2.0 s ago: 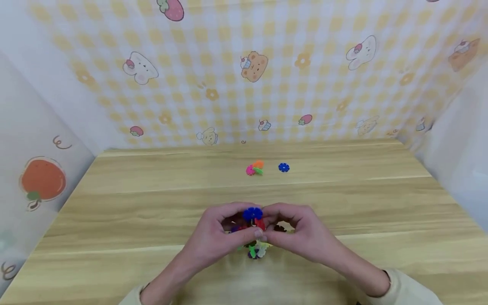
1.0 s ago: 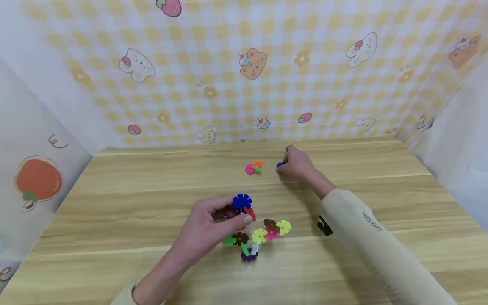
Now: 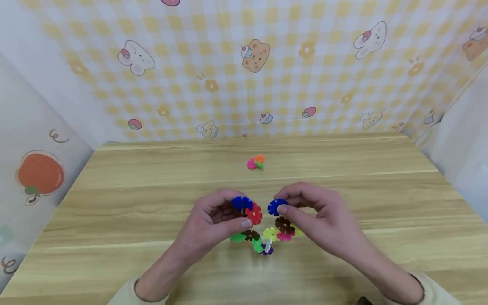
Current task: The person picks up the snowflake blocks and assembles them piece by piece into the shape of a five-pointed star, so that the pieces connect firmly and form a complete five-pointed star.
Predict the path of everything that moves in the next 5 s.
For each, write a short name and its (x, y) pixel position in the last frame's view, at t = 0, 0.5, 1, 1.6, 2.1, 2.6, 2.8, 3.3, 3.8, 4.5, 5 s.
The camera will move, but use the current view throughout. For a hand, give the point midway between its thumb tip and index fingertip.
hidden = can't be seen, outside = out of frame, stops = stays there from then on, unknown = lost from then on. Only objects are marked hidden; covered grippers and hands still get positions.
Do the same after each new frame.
multicolored snowflake block star assembly: (260, 227) (257, 225) (256, 228) (257, 227) (243, 215) (244, 215) (246, 217) (251, 222) (252, 224) (251, 225) (251, 220)
blue snowflake block: (278, 207) (266, 212) (264, 218) (266, 218) (245, 207) (243, 207) (246, 209) (249, 214) stops
pink, orange and green block cluster: (256, 163) (256, 163) (256, 163) (256, 163) (256, 163) (256, 163) (255, 164) (257, 163) (243, 168) (243, 160) (262, 158)
left hand: (248, 213) (244, 208) (247, 216) (257, 218) (239, 206) (241, 204) (241, 206) (245, 211) stops
right hand: (276, 208) (267, 217) (266, 228) (265, 225) (271, 181) (265, 162) (257, 158) (256, 163) (255, 166) (240, 161) (260, 161)

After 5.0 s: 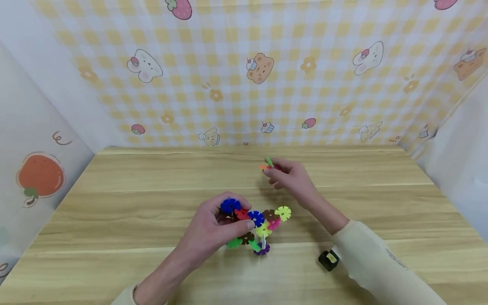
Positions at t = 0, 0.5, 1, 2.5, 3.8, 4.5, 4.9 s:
multicolored snowflake block star assembly: (254, 226) (252, 225) (249, 224) (248, 226) (241, 227) (251, 230) (255, 233)
blue snowflake block: (255, 219) (252, 217) (252, 214) (252, 216) (240, 208) (249, 216) (243, 223)
pink, orange and green block cluster: (267, 165) (283, 185) (284, 206) (273, 211) (257, 204) (264, 207) (259, 220)
left hand: (250, 218) (246, 217) (246, 216) (248, 218) (237, 212) (249, 211) (258, 222)
right hand: (262, 168) (277, 189) (279, 208) (266, 213) (263, 201) (261, 215) (256, 227)

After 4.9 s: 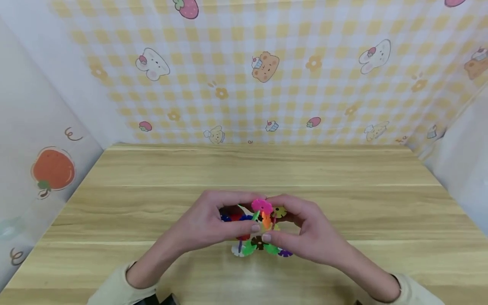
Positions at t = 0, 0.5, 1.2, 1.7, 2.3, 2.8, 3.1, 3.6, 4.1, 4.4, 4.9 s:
multicolored snowflake block star assembly: (258, 229) (254, 226) (234, 223) (216, 228) (201, 239) (197, 237) (196, 238) (202, 232) (223, 225) (230, 222) (234, 225)
blue snowflake block: (246, 219) hidden hidden hidden hidden hidden hidden (189, 231) (204, 229) (213, 227) (229, 225)
pink, orange and green block cluster: (262, 213) (245, 204) (229, 203) (208, 206) (197, 218) (193, 216) (192, 217) (194, 212) (215, 211) (222, 209) (227, 207)
green snowflake block: hidden hidden hidden hidden (236, 205) (235, 205) (236, 205) (246, 195) (250, 207) (250, 214) (250, 217)
left hand: (261, 218) (246, 211) (230, 211) (207, 215) (195, 226) (191, 225) (189, 225) (195, 219) (216, 216) (222, 213) (228, 212)
right hand: (259, 223) (268, 214) (272, 190) (258, 196) (234, 200) (232, 211) (233, 210) (242, 203) (250, 214) (251, 221) (249, 225)

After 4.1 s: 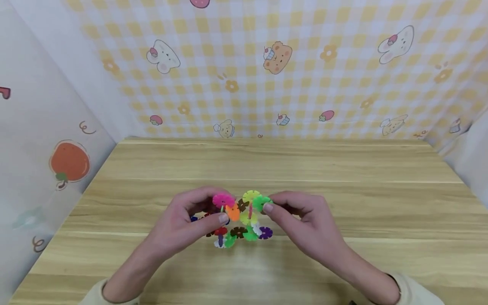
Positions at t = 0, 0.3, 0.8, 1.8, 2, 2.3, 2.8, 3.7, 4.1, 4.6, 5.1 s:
multicolored snowflake block star assembly: (234, 220) (242, 218) (245, 221) (254, 229) (259, 231) (257, 233) (257, 226) (257, 225) (255, 225) (268, 228) (272, 222)
blue snowflake block: (215, 224) (224, 223) (241, 221) hidden hidden hidden hidden (241, 228) (242, 225) (251, 223) (256, 221)
pink, orange and green block cluster: (226, 206) (233, 205) (238, 203) (241, 211) (238, 215) (239, 215) (232, 209) (233, 206) (233, 204) (247, 202) (245, 204)
green snowflake block: (262, 203) (262, 210) (262, 213) (264, 219) (262, 225) (262, 226) (254, 216) (255, 212) (255, 208) (266, 208) (263, 202)
left hand: (227, 211) (233, 209) (239, 208) (254, 221) (250, 224) (250, 225) (243, 218) (246, 216) (247, 212) (250, 203) (246, 204)
right hand: (262, 210) (263, 217) (261, 221) (271, 219) (265, 202) (256, 214) (268, 207) (270, 207) (268, 206) (282, 201) (305, 218)

